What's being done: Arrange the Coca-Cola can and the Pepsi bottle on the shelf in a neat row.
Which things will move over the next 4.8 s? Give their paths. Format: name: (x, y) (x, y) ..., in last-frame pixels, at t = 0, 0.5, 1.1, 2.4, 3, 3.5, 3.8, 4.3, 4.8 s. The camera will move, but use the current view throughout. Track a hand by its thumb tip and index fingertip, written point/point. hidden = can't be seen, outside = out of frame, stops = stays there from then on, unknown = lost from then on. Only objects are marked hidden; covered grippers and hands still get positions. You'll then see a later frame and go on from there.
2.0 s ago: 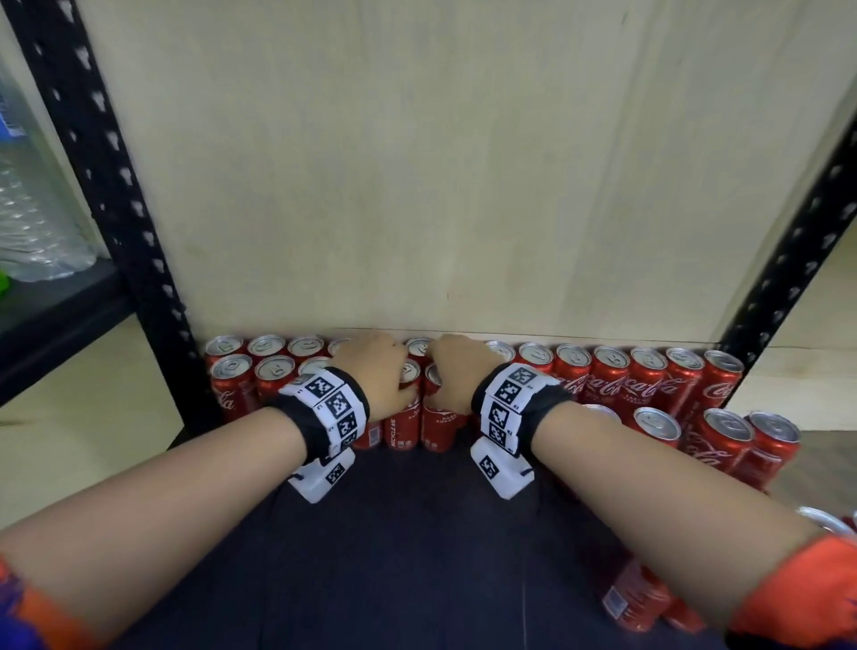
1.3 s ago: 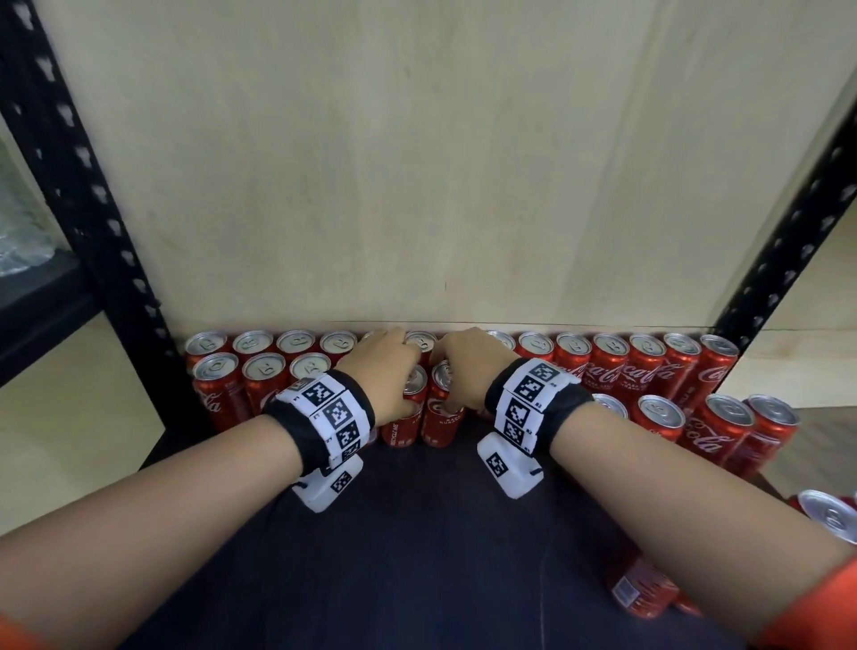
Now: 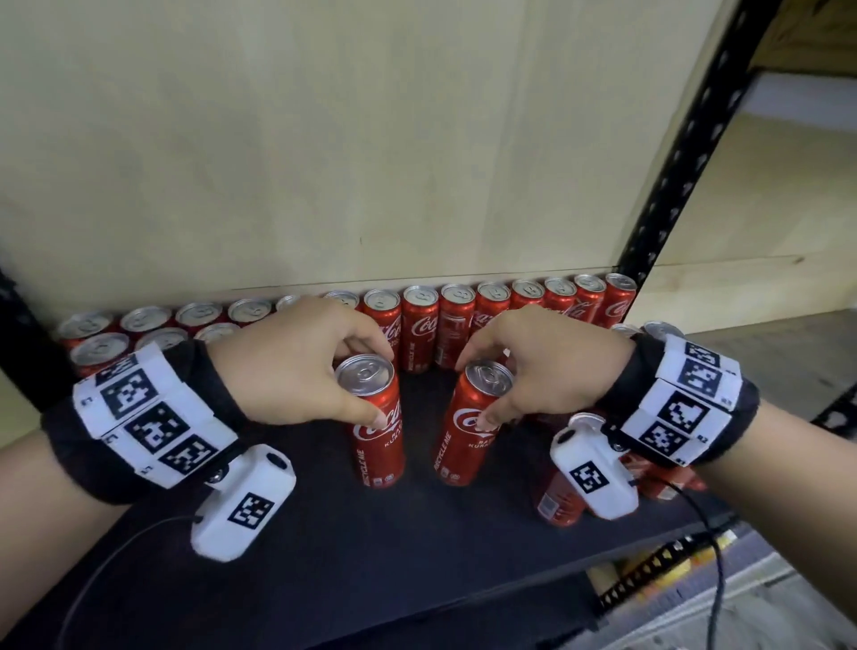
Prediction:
red Coca-Cola can: (375, 426) (420, 471) (437, 506) (438, 497) stops
red Coca-Cola can: (470, 425) (491, 480) (490, 495) (494, 484) stops
red Coca-Cola can: (229, 376) (229, 376) (229, 376) (229, 376) (208, 377) (206, 378) (212, 381) (218, 390) (221, 396)
red Coca-Cola can: (274, 366) (274, 366) (274, 366) (274, 366) (274, 366) (255, 370) (258, 374) (261, 376) (274, 384)
left hand: (386, 423)/(396, 368) (436, 471)/(449, 412) (459, 525)/(469, 454) (350, 317)/(340, 272) (225, 327)/(215, 310) (228, 376)/(202, 349) (229, 374)/(220, 348) (236, 389)/(232, 358) (233, 395)/(233, 357)
right hand: (477, 422)/(456, 365) (499, 481)/(470, 420) (492, 513)/(468, 449) (420, 342)/(418, 279) (267, 324)/(285, 289) (276, 367)/(271, 337) (281, 355)/(275, 337) (283, 378)/(264, 338) (282, 374)/(286, 347)

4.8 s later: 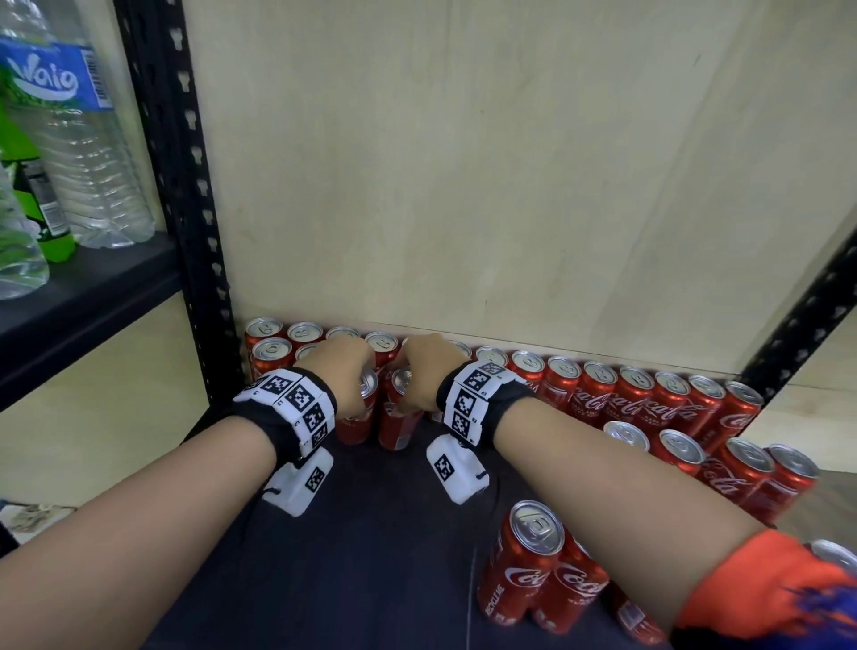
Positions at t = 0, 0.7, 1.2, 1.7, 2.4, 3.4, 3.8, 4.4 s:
red Coca-Cola can: (358, 410) (462, 401) (511, 438) (514, 456) (515, 455) (504, 427) stops
red Coca-Cola can: (398, 411) (503, 411) (547, 445) (549, 459) (551, 459) (545, 436) stops
red Coca-Cola can: (272, 358) (272, 358) (272, 358) (272, 358) (272, 358) (272, 358) (272, 358) (276, 381)
left hand: (361, 412)/(367, 379) (465, 408)/(470, 356) (519, 446)/(515, 396) (525, 465)/(520, 418) (526, 464)/(521, 414) (458, 348)/(446, 306) (331, 353)/(307, 292) (286, 389)/(274, 346)
right hand: (402, 404)/(408, 381) (501, 408)/(501, 361) (541, 439)/(532, 388) (544, 456)/(527, 409) (549, 457)/(531, 415) (505, 341)/(508, 311) (389, 337)/(396, 292) (296, 389)/(318, 364)

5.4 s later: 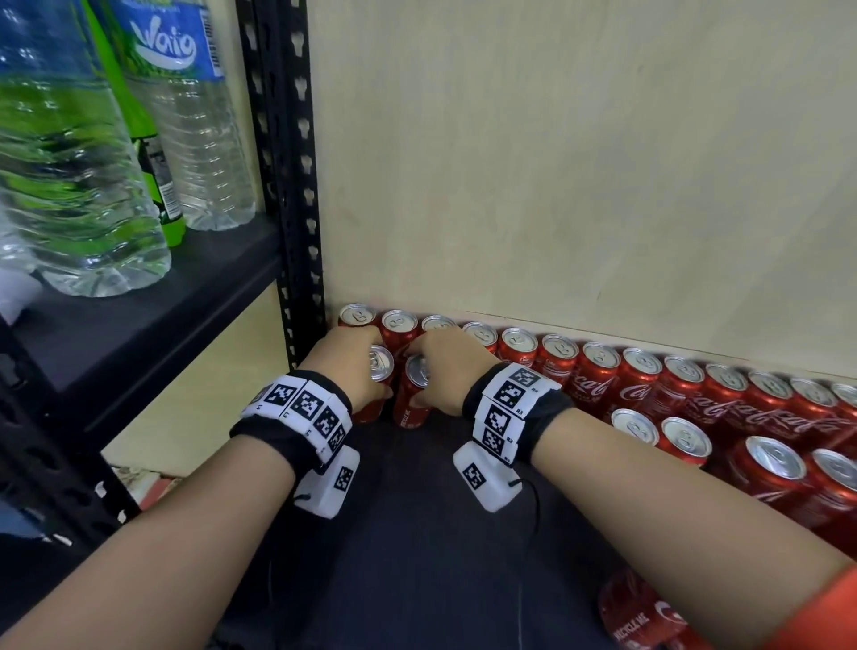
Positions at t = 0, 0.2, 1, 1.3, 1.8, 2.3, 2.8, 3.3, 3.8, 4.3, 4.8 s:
red Coca-Cola can: (375, 383) (375, 388) (445, 442) (464, 499) (501, 553) stops
red Coca-Cola can: (412, 393) (426, 400) (523, 453) (535, 512) (561, 567) (564, 578) stops
red Coca-Cola can: (356, 319) (356, 319) (356, 319) (356, 319) (356, 319) (356, 319) (356, 319) (359, 335) (361, 352) (363, 349) (353, 355)
red Coca-Cola can: (398, 331) (398, 331) (398, 331) (398, 331) (398, 331) (398, 331) (398, 331) (398, 331) (397, 357) (393, 360) (386, 363)
left hand: (391, 394)/(381, 358) (398, 395)/(378, 367) (476, 453)/(467, 403) (497, 515)/(495, 459) (538, 584)/(540, 519) (536, 607)/(551, 535) (519, 586)/(531, 494) (410, 336)/(393, 281) (374, 339)/(361, 332) (372, 344)/(363, 303) (354, 352)/(351, 318)
right hand: (411, 403)/(414, 362) (425, 402)/(429, 351) (528, 462)/(519, 396) (544, 527)/(523, 444) (571, 584)/(547, 508) (574, 600)/(549, 525) (581, 544)/(556, 472) (461, 337)/(479, 293) (395, 336)/(404, 317) (389, 340)/(387, 322) (379, 349)/(384, 335)

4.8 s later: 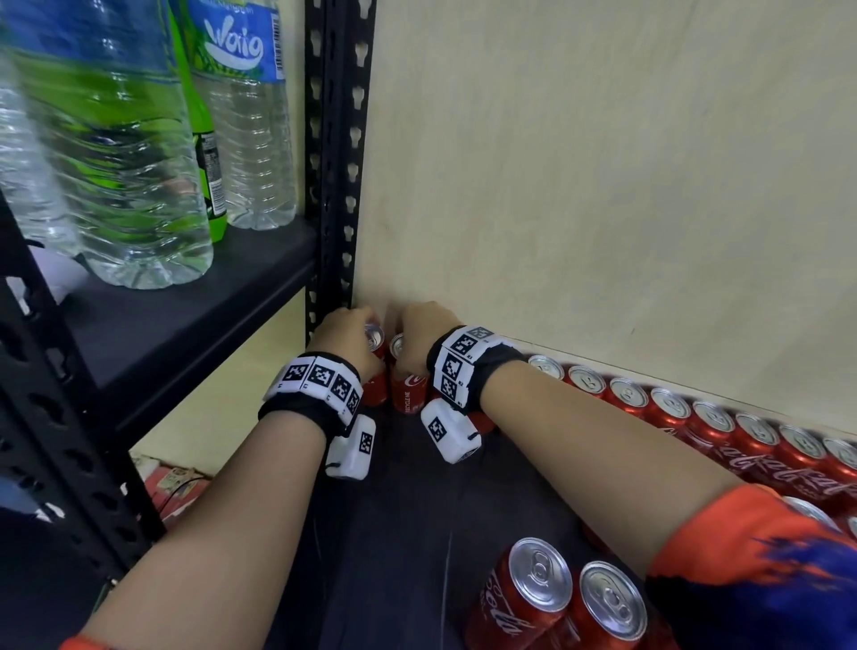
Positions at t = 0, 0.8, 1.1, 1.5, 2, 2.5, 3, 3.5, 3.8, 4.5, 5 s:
red Coca-Cola can: (374, 366) (408, 363) (447, 381) (484, 427) (497, 468) stops
red Coca-Cola can: (407, 378) (486, 391) (535, 416) (571, 443) (552, 478) stops
red Coca-Cola can: (508, 373) (508, 373) (508, 373) (508, 373) (508, 373) (508, 373) (508, 373) (508, 373) (508, 373) (470, 388) (456, 393)
left hand: (376, 364)/(377, 329) (418, 366)/(423, 322) (466, 387)/(476, 335) (517, 438)/(525, 380) (531, 487)/(539, 430) (535, 493)/(541, 438) (531, 488)/(537, 435) (532, 490)/(537, 421) (498, 384)/(498, 328) (466, 393)/(467, 353) (454, 407)/(452, 362)
right hand: (403, 365)/(410, 351) (496, 394)/(477, 343) (553, 424)/(526, 367) (597, 456)/(565, 398) (579, 492)/(564, 445) (575, 495)/(568, 455) (571, 498)/(556, 453) (572, 489)/(544, 430) (546, 377)/(537, 326) (502, 383)/(497, 356) (492, 386)/(469, 365)

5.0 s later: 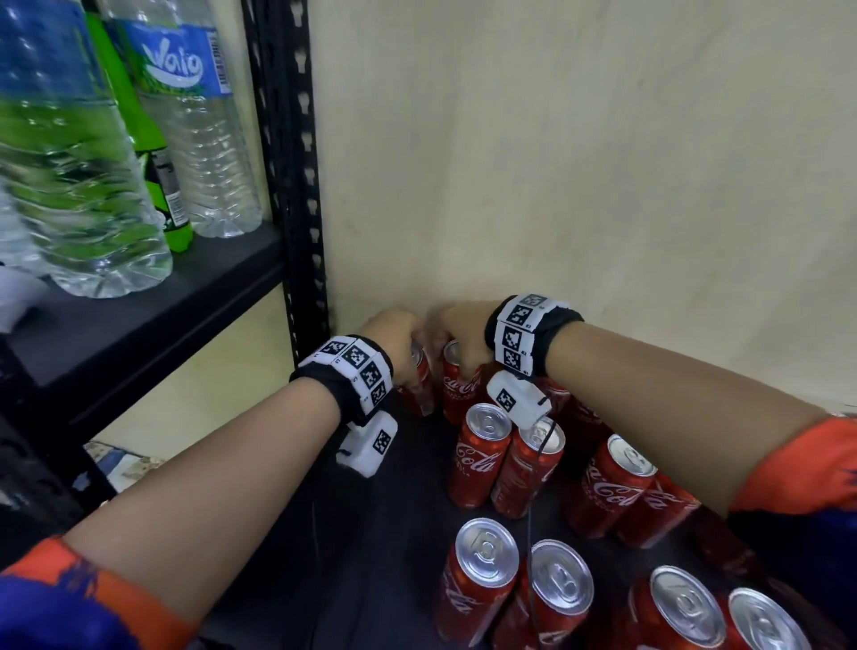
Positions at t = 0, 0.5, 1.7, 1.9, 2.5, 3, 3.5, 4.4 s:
red Coca-Cola can: (418, 382) (363, 396) (345, 435) (348, 430) stops
red Coca-Cola can: (459, 385) (433, 375) (380, 447) (384, 444) (391, 440) stops
red Coca-Cola can: (536, 375) (536, 375) (536, 375) (536, 375) (536, 375) (536, 375) (536, 375) (520, 386)
left hand: (424, 396)/(421, 353) (368, 392)/(371, 353) (349, 433)/(351, 378) (352, 429)/(354, 377) (364, 431)/(355, 381) (363, 423)/(349, 368) (506, 336)/(495, 296) (524, 390)/(525, 358)
right hand: (461, 374)/(441, 355) (431, 373)/(430, 338) (370, 446)/(384, 396) (373, 446)/(391, 403) (384, 444)/(394, 392) (401, 413)/(409, 359) (537, 360)/(537, 326) (566, 387)/(556, 357)

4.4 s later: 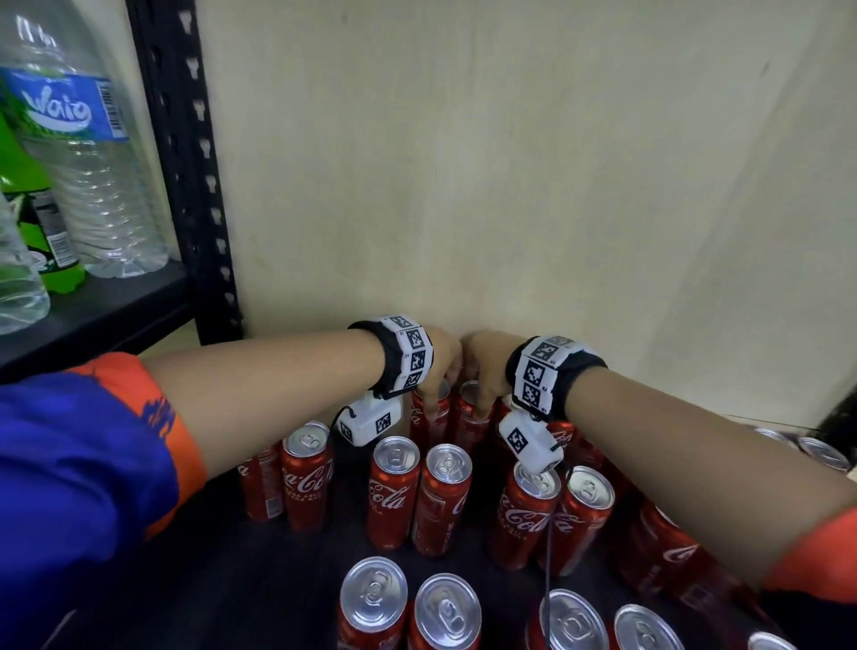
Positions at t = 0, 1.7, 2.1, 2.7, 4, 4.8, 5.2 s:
red Coca-Cola can: (428, 415) (302, 391) (299, 391) (295, 391) hidden hidden hidden
red Coca-Cola can: (469, 417) (343, 399) (335, 396) (326, 394) hidden hidden hidden
red Coca-Cola can: hidden hidden hidden hidden (521, 428) (518, 426) (484, 414)
left hand: (438, 419)/(442, 388) (306, 402)/(316, 370) unknown
right hand: (477, 414)/(470, 385) (341, 401)/(342, 375) (340, 395)/(343, 370) (341, 381)/(341, 368) (574, 424)/(560, 381) (561, 430)/(555, 400) (567, 429)/(546, 392)

